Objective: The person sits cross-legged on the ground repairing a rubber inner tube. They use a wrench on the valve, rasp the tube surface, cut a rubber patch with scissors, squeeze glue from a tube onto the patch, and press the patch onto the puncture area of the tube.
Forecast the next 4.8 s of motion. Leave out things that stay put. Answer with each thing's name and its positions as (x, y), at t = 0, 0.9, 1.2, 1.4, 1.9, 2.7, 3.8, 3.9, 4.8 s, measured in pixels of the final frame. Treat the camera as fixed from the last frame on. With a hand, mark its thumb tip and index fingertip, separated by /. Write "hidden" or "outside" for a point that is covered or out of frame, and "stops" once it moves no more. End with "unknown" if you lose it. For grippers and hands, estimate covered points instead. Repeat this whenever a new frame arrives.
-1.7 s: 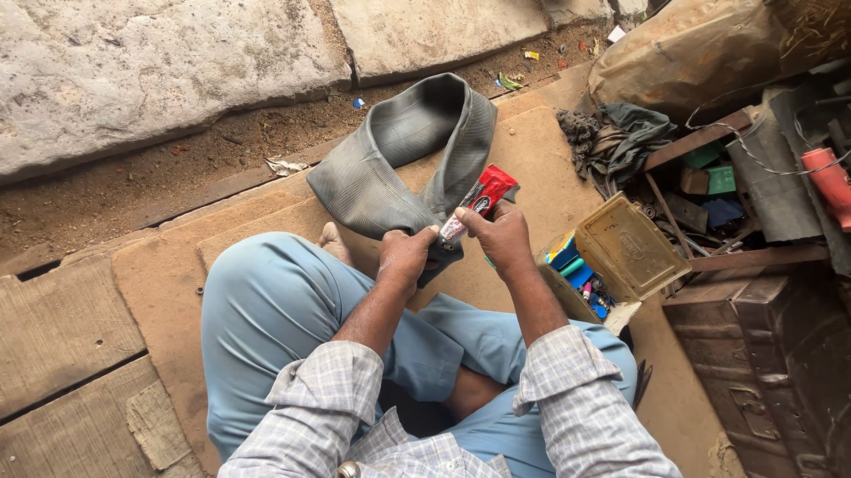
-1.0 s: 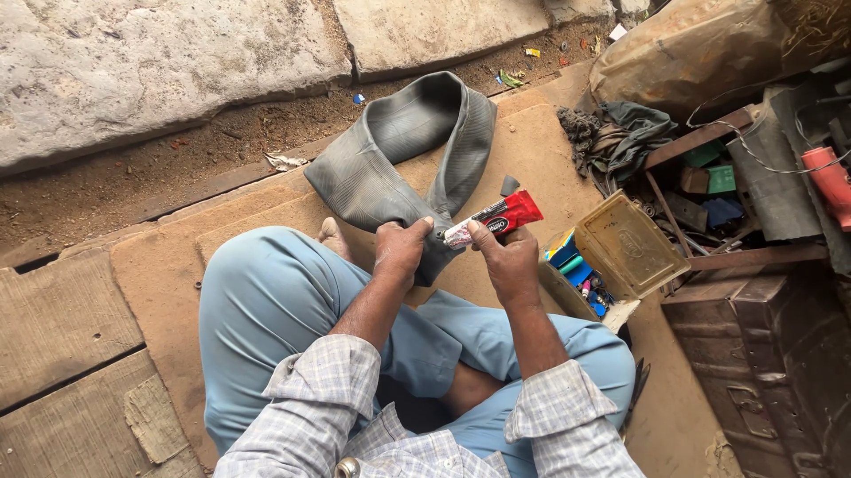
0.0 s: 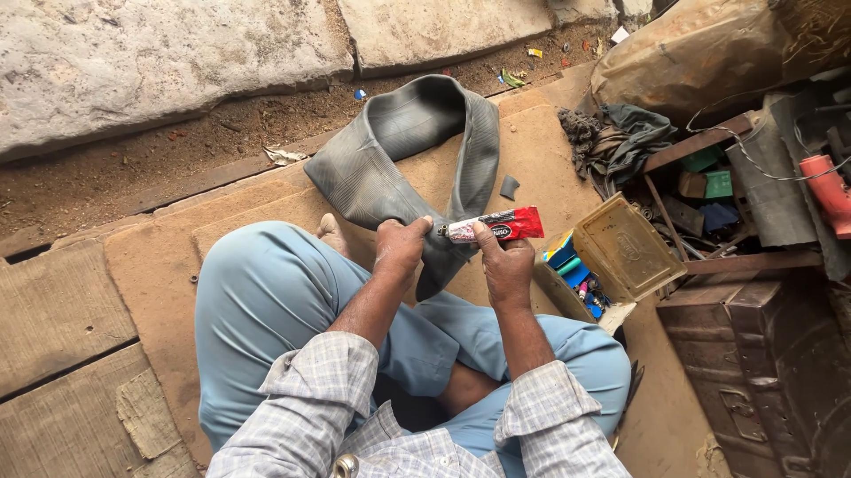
grey rubber inner tube: (386, 186) (386, 186) (386, 186) (386, 187) (384, 189) (359, 185) stops
red and white glue tube: (496, 227) (498, 225) (493, 232) (492, 241) (500, 250) (460, 248) (468, 267) (469, 267) (479, 282)
left hand: (429, 220)/(419, 231) (436, 221)/(429, 235) (435, 220)/(429, 234) (434, 220)/(426, 234) (434, 221)/(430, 235) (494, 273)/(470, 224) (486, 279)/(490, 247) (486, 277)/(490, 246) (504, 293)/(519, 266)
right hand: (479, 226)/(479, 231) (479, 226)/(481, 225) (477, 231)/(479, 236) (473, 239)/(477, 239) (484, 245)/(487, 249) (487, 244)/(454, 233) (499, 275)/(502, 262) (501, 277)/(502, 261) (515, 283)/(522, 293)

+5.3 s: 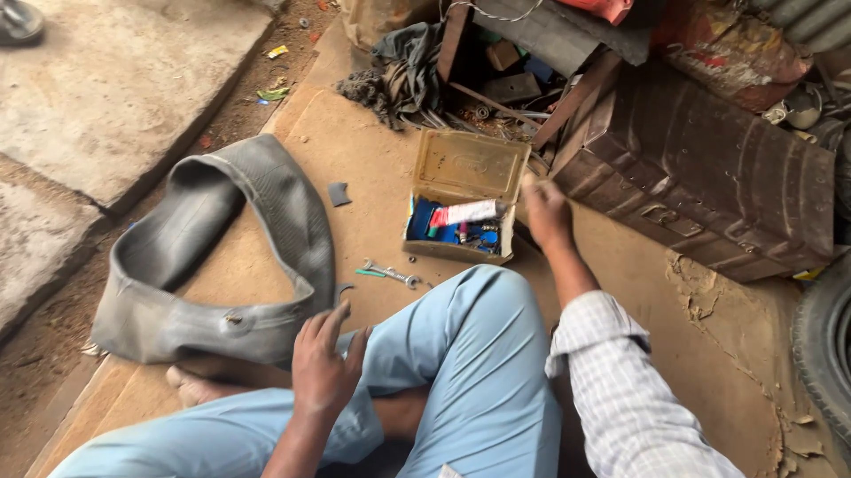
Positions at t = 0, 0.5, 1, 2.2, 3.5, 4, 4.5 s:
grey rubber inner tube: (186, 323) (190, 324) (182, 336) (189, 336) (186, 293) (190, 298) (204, 295)
yellowish plastic box with hinged lid: (465, 199) (462, 222) stops
thin metal pick tool: hidden hidden hidden hidden (299, 305) (246, 312) (275, 294)
left hand: (368, 332)/(346, 300) (230, 335)/(202, 340) (179, 333)/(199, 361) (207, 331)/(217, 329) (197, 314)/(207, 308) (203, 315)/(213, 310) (233, 309)/(246, 311)
right hand: (527, 180)/(528, 193) (563, 169)/(542, 182) (485, 254)/(496, 188) (499, 166)/(514, 160) (303, 317)/(294, 314) (243, 317)/(233, 310) (282, 292)/(275, 290)

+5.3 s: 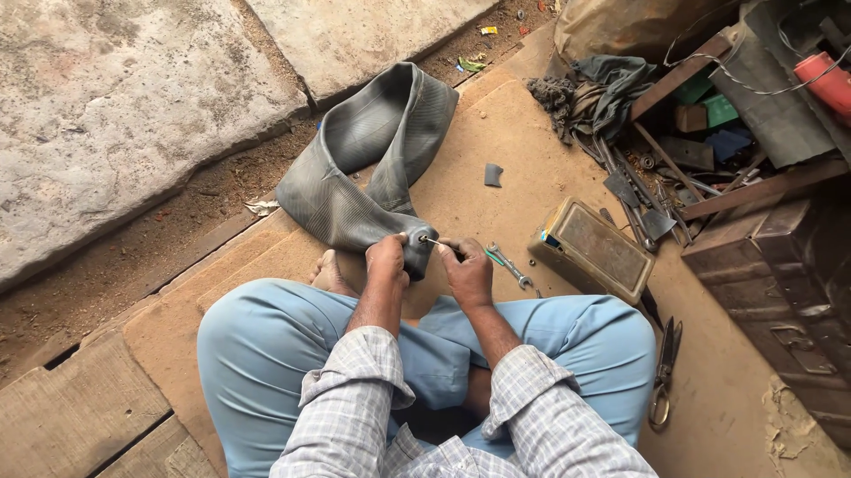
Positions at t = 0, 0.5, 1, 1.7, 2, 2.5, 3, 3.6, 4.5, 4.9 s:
right hand: (442, 247)/(444, 243) (442, 250)/(444, 247) (432, 254)/(435, 250) (447, 235)/(444, 227) (440, 233)/(434, 230) (442, 234)/(437, 230) (441, 240)/(439, 235) (441, 246)/(437, 242) (436, 241)/(433, 235) (431, 236)/(428, 233)

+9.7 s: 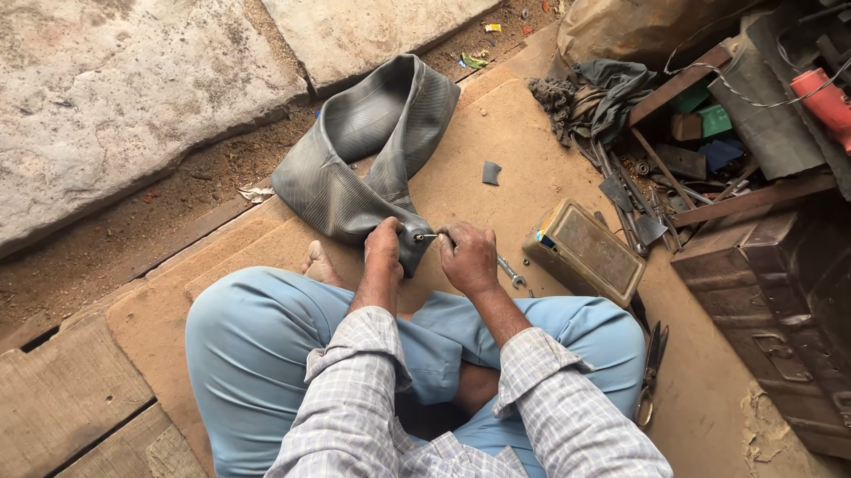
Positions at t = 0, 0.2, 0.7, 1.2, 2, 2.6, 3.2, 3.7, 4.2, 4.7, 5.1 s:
right hand: (440, 236)/(440, 234) (438, 240)/(438, 237) (436, 248)/(435, 245) (430, 251)/(429, 246) (438, 243)/(438, 239) (440, 239)/(440, 234) (428, 229)/(425, 224) (429, 228)/(421, 225) (431, 226)/(424, 224) (433, 250)/(438, 248) (430, 251)/(435, 250)

